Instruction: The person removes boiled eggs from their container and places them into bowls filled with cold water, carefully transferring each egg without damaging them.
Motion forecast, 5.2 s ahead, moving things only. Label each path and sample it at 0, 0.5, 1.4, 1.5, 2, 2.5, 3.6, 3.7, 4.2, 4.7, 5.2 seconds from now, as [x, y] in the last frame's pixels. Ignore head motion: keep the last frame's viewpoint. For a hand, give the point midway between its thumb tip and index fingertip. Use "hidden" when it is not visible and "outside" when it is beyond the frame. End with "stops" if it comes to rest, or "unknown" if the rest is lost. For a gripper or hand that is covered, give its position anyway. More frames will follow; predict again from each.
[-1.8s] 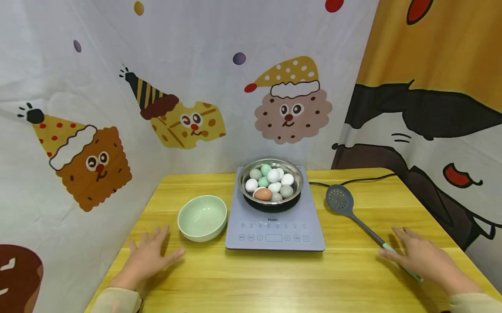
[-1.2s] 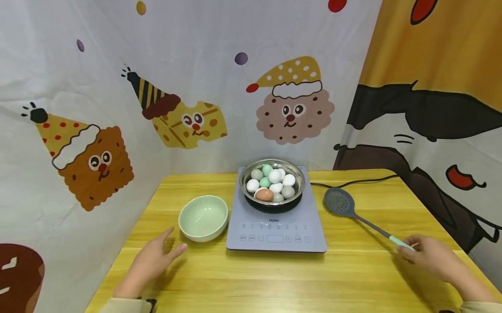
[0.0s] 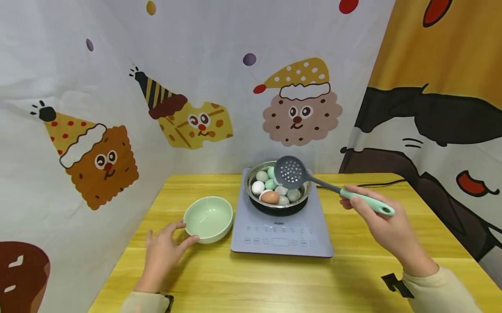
gray slotted spoon with mint handle: [325, 185] [309, 193] [315, 195] [315, 195] [323, 191] [319, 191] [244, 214] [242, 216] [233, 225] [227, 237] [224, 242]
brown egg: [270, 197] [270, 197] [270, 195] [270, 195] [275, 185] [270, 184] [209, 220] [208, 223] [205, 230] [208, 230] [209, 227]
right hand: [352, 196] [333, 203] [346, 191] [347, 190] [353, 188] [349, 188] [265, 209] [262, 212] [247, 229] [236, 256] [232, 271]

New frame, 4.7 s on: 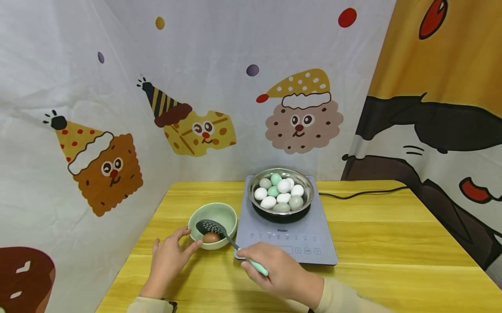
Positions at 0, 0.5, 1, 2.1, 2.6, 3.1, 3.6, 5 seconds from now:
gray slotted spoon with mint handle: [231, 243] [228, 249] [228, 246] [303, 197] [331, 186] [321, 185] [312, 191] [317, 209]
brown egg: [211, 237] [212, 234] hidden [214, 221] stops
white egg: [284, 186] [284, 186] [284, 186] [284, 186] [284, 186] [284, 186] [274, 194] [277, 203]
right hand: [240, 262] [236, 278] [238, 276] [333, 200] [354, 194] [339, 195] [332, 199] [348, 210]

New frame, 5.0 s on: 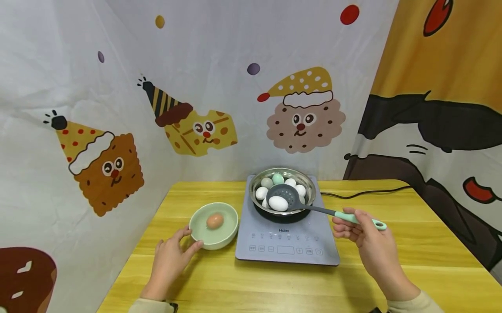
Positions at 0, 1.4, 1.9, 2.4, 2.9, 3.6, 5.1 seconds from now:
gray slotted spoon with mint handle: [319, 210] [308, 200] [277, 207] [253, 221] [244, 228] [231, 247] [257, 222]
white egg: [278, 203] [266, 196] [237, 207] [219, 227] [217, 233] [214, 238] [221, 234]
right hand: [351, 210] [340, 200] [306, 207] [278, 219] [262, 231] [243, 270] [283, 233]

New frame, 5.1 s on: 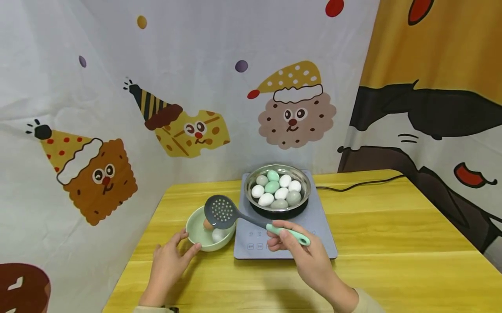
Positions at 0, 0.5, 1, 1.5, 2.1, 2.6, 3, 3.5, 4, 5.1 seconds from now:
gray slotted spoon with mint handle: [253, 221] [300, 189] [297, 197] [292, 201] [287, 201] [296, 201] [310, 200] [312, 197] [303, 201] [229, 241]
white egg: [266, 199] [266, 199] [266, 199] [266, 199] [266, 199] [264, 199] [267, 199] [264, 194] [255, 200] [209, 237]
right hand: [279, 229] [321, 199] [316, 213] [314, 216] [305, 213] [321, 215] [337, 202] [344, 194] [334, 194] [244, 264]

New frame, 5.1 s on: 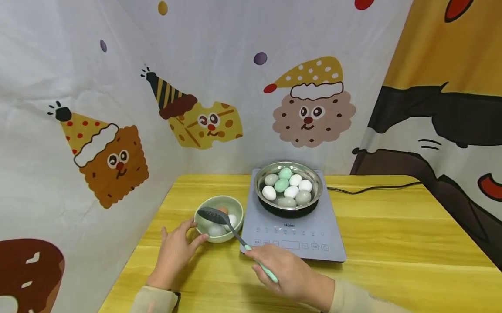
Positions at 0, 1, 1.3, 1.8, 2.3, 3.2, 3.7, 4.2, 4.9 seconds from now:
gray slotted spoon with mint handle: [237, 236] [293, 204] [300, 203] [315, 202] [319, 203] [318, 201] [299, 204] [248, 215] [239, 221]
white egg: [269, 193] [269, 193] [270, 194] [272, 194] [277, 197] [274, 194] [260, 198] [212, 217] [210, 226]
right hand: [251, 260] [305, 226] [319, 218] [345, 202] [352, 203] [352, 200] [330, 202] [269, 213] [253, 237]

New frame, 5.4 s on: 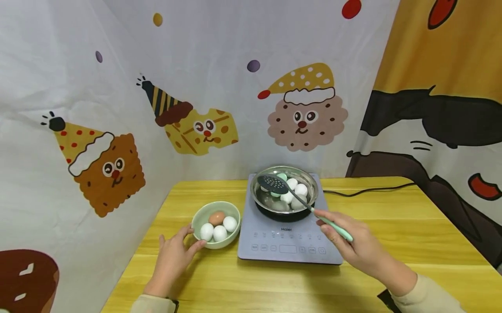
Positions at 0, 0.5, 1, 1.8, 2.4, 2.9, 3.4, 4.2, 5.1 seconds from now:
gray slotted spoon with mint handle: [302, 202] [306, 208] [312, 212] [315, 205] [314, 203] [285, 205] [249, 218] [308, 194] [303, 206]
gray egg: [281, 206] [281, 206] [281, 206] [272, 201] [268, 198] [243, 204] [220, 220] stops
right hand: [319, 221] [326, 226] [338, 230] [348, 203] [347, 201] [316, 201] [268, 225] [321, 211] [324, 221]

